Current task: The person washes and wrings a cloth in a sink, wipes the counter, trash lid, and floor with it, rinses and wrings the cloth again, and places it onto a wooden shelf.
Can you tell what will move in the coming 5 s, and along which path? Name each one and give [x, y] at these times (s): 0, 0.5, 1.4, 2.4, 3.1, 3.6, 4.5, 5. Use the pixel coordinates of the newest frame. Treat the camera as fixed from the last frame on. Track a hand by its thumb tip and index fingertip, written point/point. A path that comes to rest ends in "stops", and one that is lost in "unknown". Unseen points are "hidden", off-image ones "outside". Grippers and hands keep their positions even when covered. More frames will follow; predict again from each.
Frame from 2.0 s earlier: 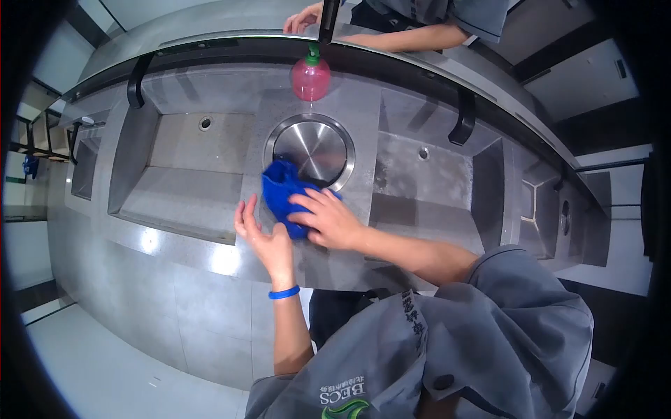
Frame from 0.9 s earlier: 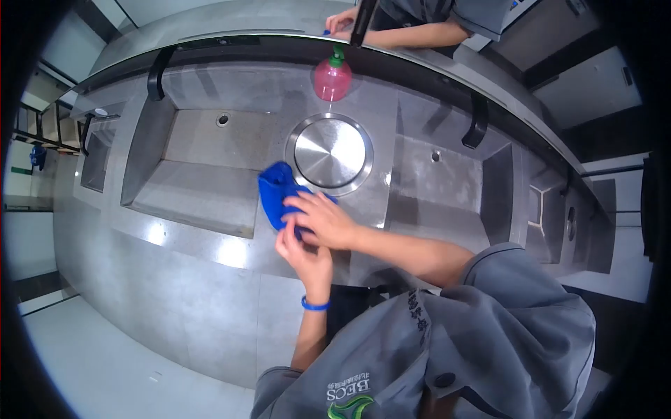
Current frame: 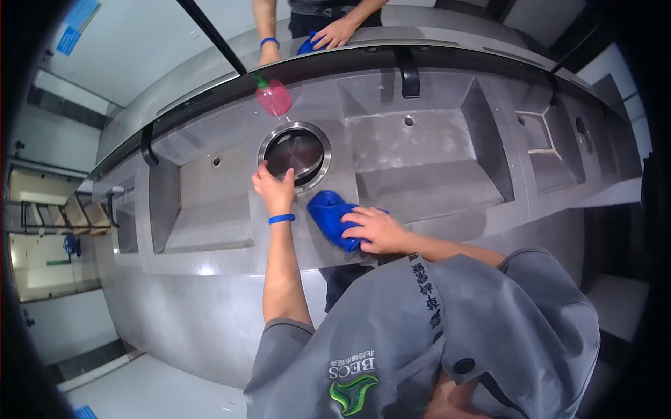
blue cleaning cloth: [333, 218] [254, 176] [224, 111] [218, 110] [254, 155] [224, 142] [236, 166] [215, 199]
round steel trash lid: [295, 155] [279, 152] [274, 149] [277, 154] [279, 151] [282, 149] [269, 153] [255, 152]
left hand: [289, 173]/[264, 161] [209, 158]/[206, 138] [214, 148]/[204, 126] [221, 152]/[211, 131] [226, 156]/[217, 135] [224, 151]/[221, 135] [210, 152]/[208, 140] [193, 173]/[191, 159]
right hand: [364, 244]/[349, 236] [259, 206]/[253, 191] [222, 131]/[222, 109] [226, 112]/[220, 108] [265, 158]/[259, 145] [231, 163]/[221, 158] [240, 187]/[228, 181] [223, 216]/[211, 210]

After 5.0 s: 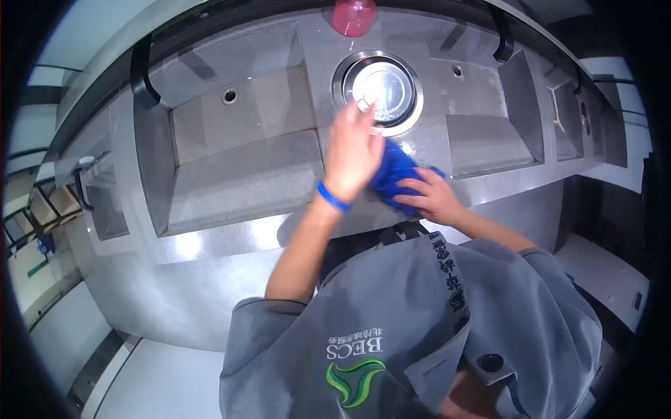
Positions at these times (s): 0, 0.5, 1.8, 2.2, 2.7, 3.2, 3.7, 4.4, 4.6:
blue cleaning cloth: [397, 176] [350, 177] [152, 187] [176, 169] [152, 109] [171, 143] [230, 57] [105, 145] [124, 207]
round steel trash lid: [381, 90] [385, 76] stops
left hand: [380, 130]/[376, 100] [361, 225]/[358, 205] [131, 227]/[132, 220] [134, 224]/[134, 218] [140, 224]/[141, 217] [142, 206]/[144, 200] [145, 215]/[147, 208] [128, 236]/[127, 229] [113, 221]/[113, 215]
right hand: [418, 205]/[400, 198] [376, 217]/[357, 208] [160, 196]/[153, 192] [184, 182]/[176, 177] [148, 103]/[159, 93] [171, 133]/[176, 128] [212, 57]/[233, 58] [113, 162]/[109, 156] [135, 223]/[128, 219]

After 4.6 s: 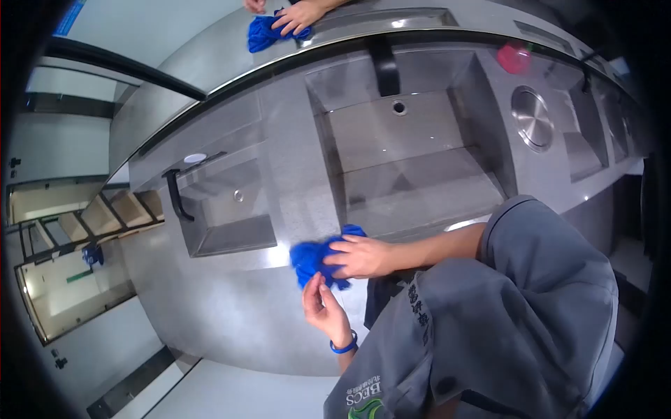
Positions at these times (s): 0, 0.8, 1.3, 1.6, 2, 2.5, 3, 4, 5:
blue cleaning cloth: [320, 261] [542, 154] [520, 180] [521, 216] [513, 230] [399, 192] [322, 156] [393, 192] [457, 172]
left hand: [321, 285]/[318, 277] [463, 245]/[466, 228] [487, 230]/[476, 203] [369, 163]/[382, 155] [342, 112]/[353, 96] [330, 133]/[338, 122] [315, 164]/[303, 167] [354, 198]/[349, 190] [444, 166]/[459, 154]
right hand: [353, 278]/[338, 276] [564, 170]/[554, 163] [543, 176]/[522, 165] [538, 213]/[521, 194] [531, 229]/[518, 209] [401, 185]/[399, 170] [327, 138]/[325, 134] [390, 182]/[405, 153] [465, 197]/[461, 159]

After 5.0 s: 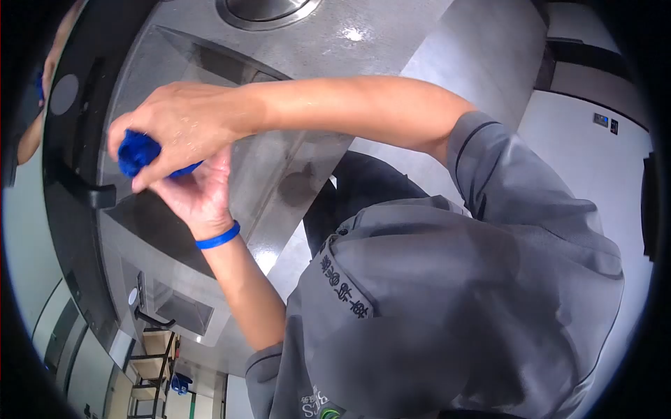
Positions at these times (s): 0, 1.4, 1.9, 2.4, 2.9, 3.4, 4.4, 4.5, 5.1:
blue cleaning cloth: [147, 156] [191, 102] [189, 185] [126, 240] [224, 316] [332, 358] [294, 313] [279, 315] [230, 345]
left hand: [138, 164]/[165, 116] [167, 105]/[174, 108] [189, 173]/[183, 190] [97, 272]/[109, 221] [212, 344]/[207, 313] [325, 375]/[318, 360] [312, 319]/[296, 319] [303, 320]/[292, 323] [251, 348]/[245, 351]
right hand: [144, 192]/[123, 154] [176, 82]/[179, 92] [185, 166]/[193, 163] [118, 104]/[126, 97] [300, 132]/[280, 121] [287, 213]/[274, 205] [282, 295]/[268, 289] [259, 307]/[247, 302] [217, 353]/[211, 349]

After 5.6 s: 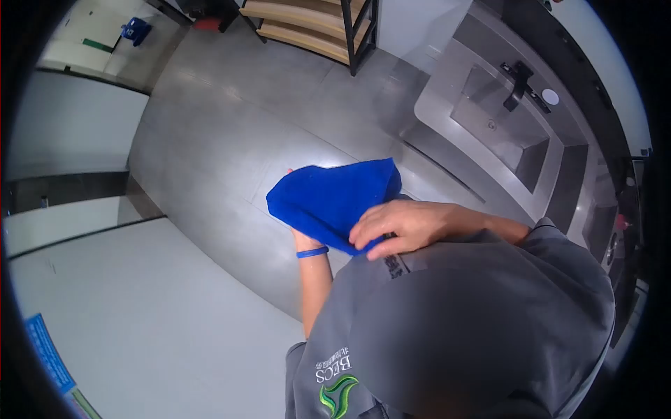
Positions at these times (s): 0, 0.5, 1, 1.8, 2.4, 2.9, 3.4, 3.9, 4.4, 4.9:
blue cleaning cloth: [333, 201] [283, 151] [297, 116] [271, 144] [298, 175] [360, 170] [328, 209] [343, 193] [341, 195] [358, 185]
left hand: [289, 184]/[299, 172] [272, 128]/[281, 113] [273, 123]/[274, 87] [273, 154]/[279, 134] [288, 174]/[296, 174] [292, 226]/[299, 216] [296, 216]/[302, 210] [298, 203]/[302, 204] [288, 205]/[294, 206] [294, 203]/[300, 204]
right hand: [376, 256]/[362, 244] [331, 136]/[325, 132] [348, 132]/[339, 104] [289, 145]/[283, 136] [297, 170]/[314, 166] [362, 177]/[370, 164] [314, 211]/[315, 203] [334, 206]/[342, 191] [329, 207]/[342, 190] [349, 199]/[357, 178]

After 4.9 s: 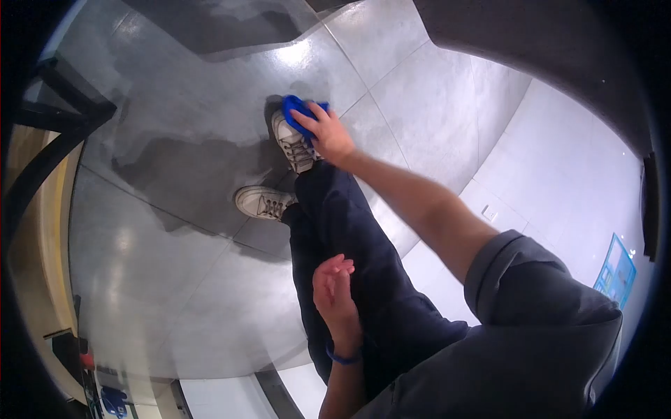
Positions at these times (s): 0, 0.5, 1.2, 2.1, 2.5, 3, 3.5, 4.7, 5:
blue cleaning cloth: [302, 115] [327, 114] [340, 132] [289, 132] [281, 128] [316, 124] [305, 127] [339, 120] [364, 133]
left hand: [341, 268]/[340, 256] [354, 260]/[353, 249] [394, 230]/[390, 222] [418, 212]/[410, 206] [439, 218]/[433, 213] [430, 227]/[424, 220] [442, 201]/[436, 197] [393, 161]/[385, 151] [308, 224]/[300, 211]
right hand: [313, 136]/[294, 112] [327, 127]/[325, 105] [349, 145]/[331, 138] [310, 130]/[297, 137] [312, 139]/[284, 144] [334, 149]/[316, 131] [334, 145]/[312, 140] [359, 104]/[330, 98] [382, 125]/[359, 111]

